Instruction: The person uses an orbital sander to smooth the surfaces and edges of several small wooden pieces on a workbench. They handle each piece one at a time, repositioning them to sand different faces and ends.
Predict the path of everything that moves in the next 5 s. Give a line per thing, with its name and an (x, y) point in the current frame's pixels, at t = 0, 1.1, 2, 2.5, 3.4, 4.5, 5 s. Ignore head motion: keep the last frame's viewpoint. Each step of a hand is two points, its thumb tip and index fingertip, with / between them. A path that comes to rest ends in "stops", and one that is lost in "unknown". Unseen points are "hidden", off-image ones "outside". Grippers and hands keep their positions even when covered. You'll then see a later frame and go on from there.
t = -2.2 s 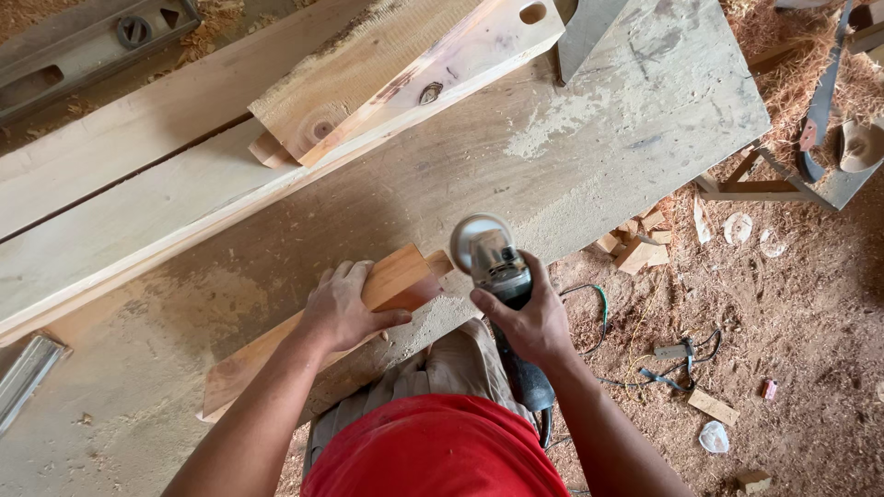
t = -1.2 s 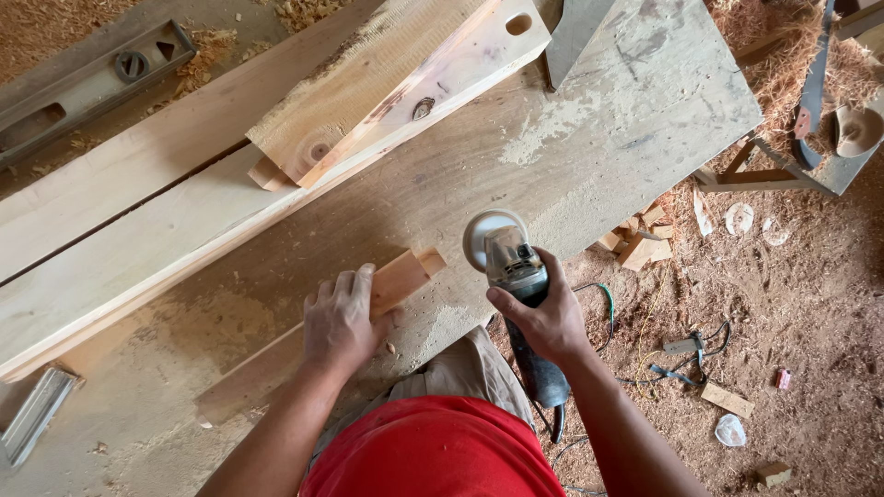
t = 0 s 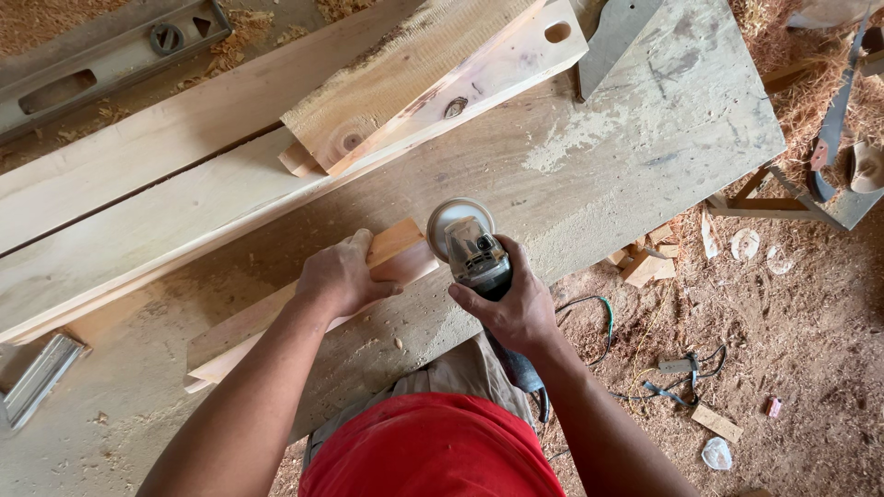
handheld power sander with round disc: (490, 286) (490, 282) (501, 283) (507, 296) (504, 293) (543, 300) (573, 333)
short pale wooden piece with tenons: (312, 306) (309, 303) (311, 305) (314, 307) (315, 312) (308, 306) (307, 276)
left hand: (406, 297)/(364, 260) (405, 295)/(366, 243) (407, 299)/(363, 257) (405, 298)/(366, 261) (403, 291)/(372, 261) (395, 291)/(356, 254) (375, 296)/(334, 220)
right hand: (452, 293)/(496, 238) (451, 286)/(501, 234) (463, 288)/(510, 241) (469, 295)/(509, 246) (466, 298)/(506, 246) (515, 291)/(557, 257) (547, 323)/(589, 285)

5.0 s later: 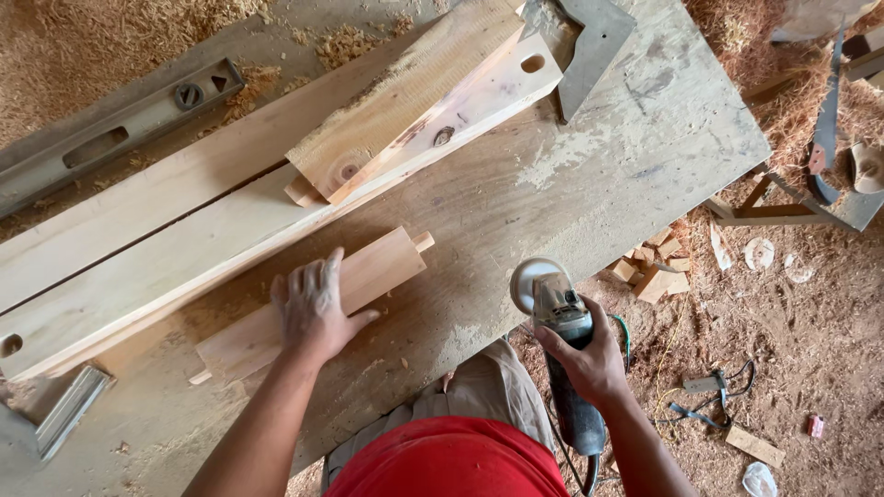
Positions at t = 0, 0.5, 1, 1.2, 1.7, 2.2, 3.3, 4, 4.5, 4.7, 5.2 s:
handheld power sander with round disc: (568, 345) (619, 306) (684, 235) (710, 205) (718, 192) (717, 204) (722, 196) (719, 200) (713, 185) (708, 180) (704, 179)
short pale wooden piece with tenons: (312, 306) (345, 341) (345, 341) (345, 341) (332, 368) (380, 153) outside (579, 3) (598, 37) (607, 30) (611, 12)
short rough wooden piece with tenons: (406, 99) (406, 99) (387, 117) (340, 149) (327, 170) stops
left hand: (375, 321)/(333, 251) (430, 315)/(384, 240) (371, 185)/(327, 122) (328, 227)/(244, 169) (311, 357)/(310, 366) (408, 171)/(405, 161) (601, 17)/outside (567, 121)/(522, 44) (546, 129)/(525, 81) (545, 125)/(527, 79) (551, 146)/(508, 59)
right hand: (539, 336)/(581, 299) (594, 293)/(629, 259) (667, 225)/(684, 196) (694, 196)/(711, 168) (702, 184)/(717, 158) (706, 192)/(712, 172) (714, 183)/(722, 165) (708, 190)/(718, 171) (700, 182)/(719, 158) (693, 178)/(716, 150) (691, 180)/(709, 153)

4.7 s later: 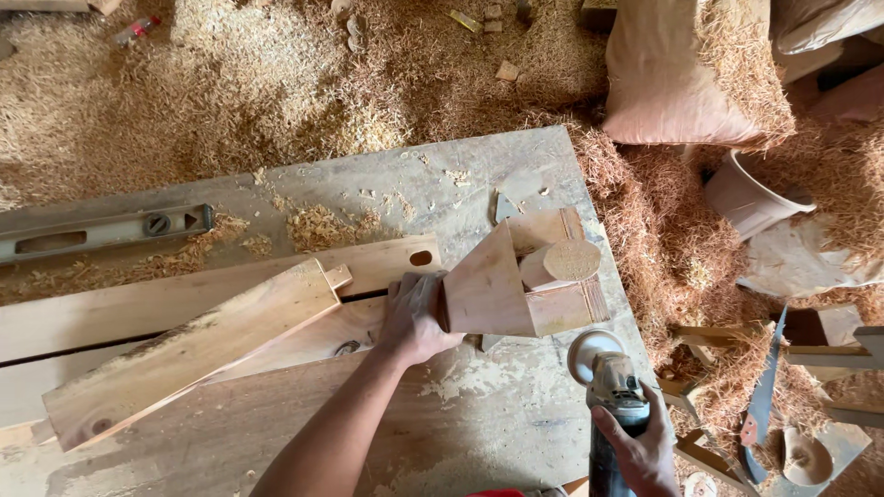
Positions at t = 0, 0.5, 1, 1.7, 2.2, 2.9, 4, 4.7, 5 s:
short pale wooden piece with tenons: (511, 280) (508, 276) (513, 275) (513, 275) (513, 275) (438, 141) (467, 189) (457, 193) (455, 188)
left hand: (458, 325)/(449, 281) (457, 349)/(434, 261) (436, 344)/(411, 269) (443, 329)/(428, 253) (452, 351)/(420, 261) (457, 238)/(420, 143) (428, 279)/(418, 220) (419, 278)/(409, 227) (417, 275)/(414, 230)
right hand: (597, 413)/(635, 382) (594, 416)/(628, 383) (590, 415)/(634, 383) (595, 430)/(630, 402) (588, 421)/(620, 392) (592, 422)/(620, 391) (589, 419)/(621, 388) (588, 422)/(624, 393) (586, 424)/(620, 395)

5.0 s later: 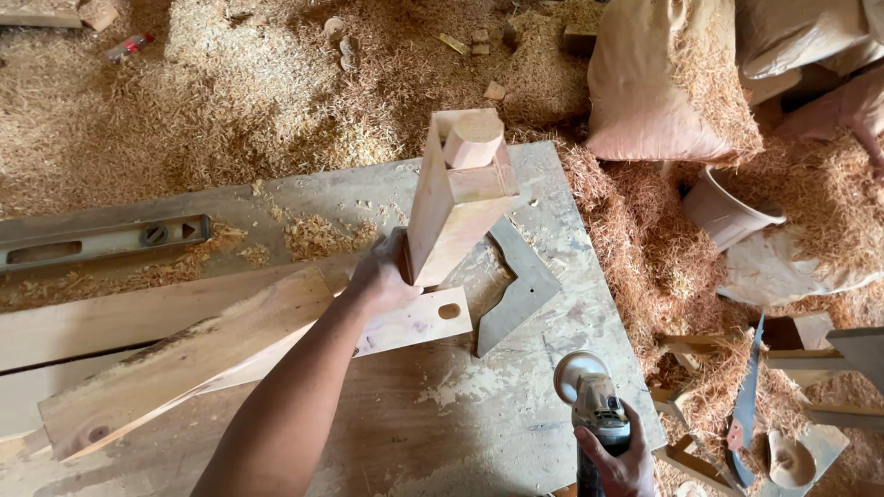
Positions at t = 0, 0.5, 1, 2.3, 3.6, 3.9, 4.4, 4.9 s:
handheld power sander with round disc: (599, 427) (584, 432) (593, 435) (630, 472) outside outside outside outside
short pale wooden piece with tenons: (456, 196) (401, 198) (386, 191) (516, 339) (544, 295) stops
short rough wooden piece with tenons: (191, 359) (191, 359) (191, 359) (191, 359) outside outside outside outside
left hand: (416, 282)/(413, 238) (417, 274)/(413, 250) (421, 284)/(417, 263) (514, 379)/(488, 327) outside/(277, 457) outside/(234, 461) outside/(260, 454) outside
right hand: (582, 429)/(614, 401) (568, 439)/(596, 408) (575, 440)/(603, 411) (585, 459)/(613, 441) outside/(534, 491) outside outside/(461, 483) outside/(409, 465)

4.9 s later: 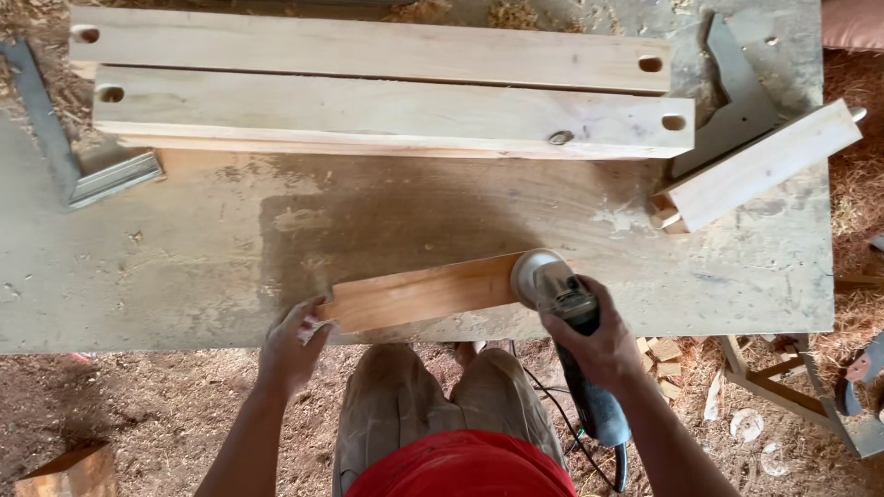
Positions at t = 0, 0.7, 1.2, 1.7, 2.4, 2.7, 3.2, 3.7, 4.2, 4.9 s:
handheld power sander with round disc: (576, 329) (475, 329) (414, 331) (386, 329) (440, 332) (519, 330) (428, 331) (444, 325) (547, 328) (496, 316)
short rough wooden piece with tenons: (428, 294) (478, 283) (475, 280) (478, 279) (477, 281) (479, 281) (482, 280) (480, 280) (473, 288) (442, 285)
left hand: (331, 326)/(321, 298) (345, 317)/(341, 293) (347, 312)/(347, 289) (349, 313)/(349, 294) (354, 314)/(350, 291) (355, 312)/(350, 290) (353, 311)/(351, 288) (350, 308)/(347, 287) (348, 314)/(343, 292) (332, 307)/(325, 283)
right hand: (547, 321)/(579, 279) (437, 327)/(479, 287) (373, 340)/(417, 292) (344, 346)/(388, 292) (401, 339)/(449, 292) (486, 317)/(536, 286) (387, 334)/(447, 294) (405, 327)/(457, 285) (513, 313)/(565, 286) (458, 314)/(504, 274)

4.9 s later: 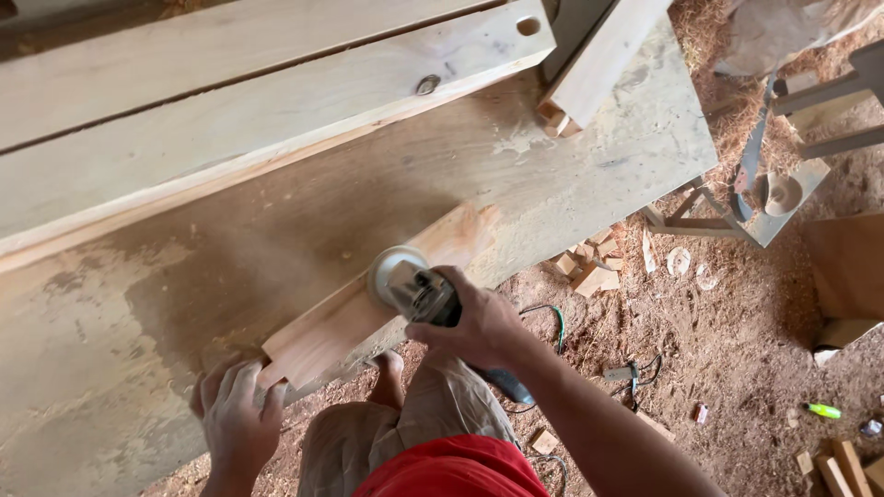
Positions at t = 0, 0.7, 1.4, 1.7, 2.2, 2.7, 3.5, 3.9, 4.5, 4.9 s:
handheld power sander with round disc: (445, 315) (511, 273) (512, 287) (490, 299) (426, 333) (508, 280) (417, 337) (529, 279) (503, 290) (384, 347)
short rough wooden piece with tenons: (380, 297) (369, 306) (376, 302) (380, 298) (379, 298) (378, 300) (380, 292) (382, 296) (390, 294) (393, 285)
right hand: (408, 334)/(434, 270) (480, 279)/(503, 236) (480, 287)/(504, 246) (454, 305)/(484, 257) (392, 359)/(416, 290) (480, 269)/(507, 235) (387, 371)/(407, 301) (493, 276)/(519, 233) (469, 286)/(499, 245) (348, 380)/(373, 304)

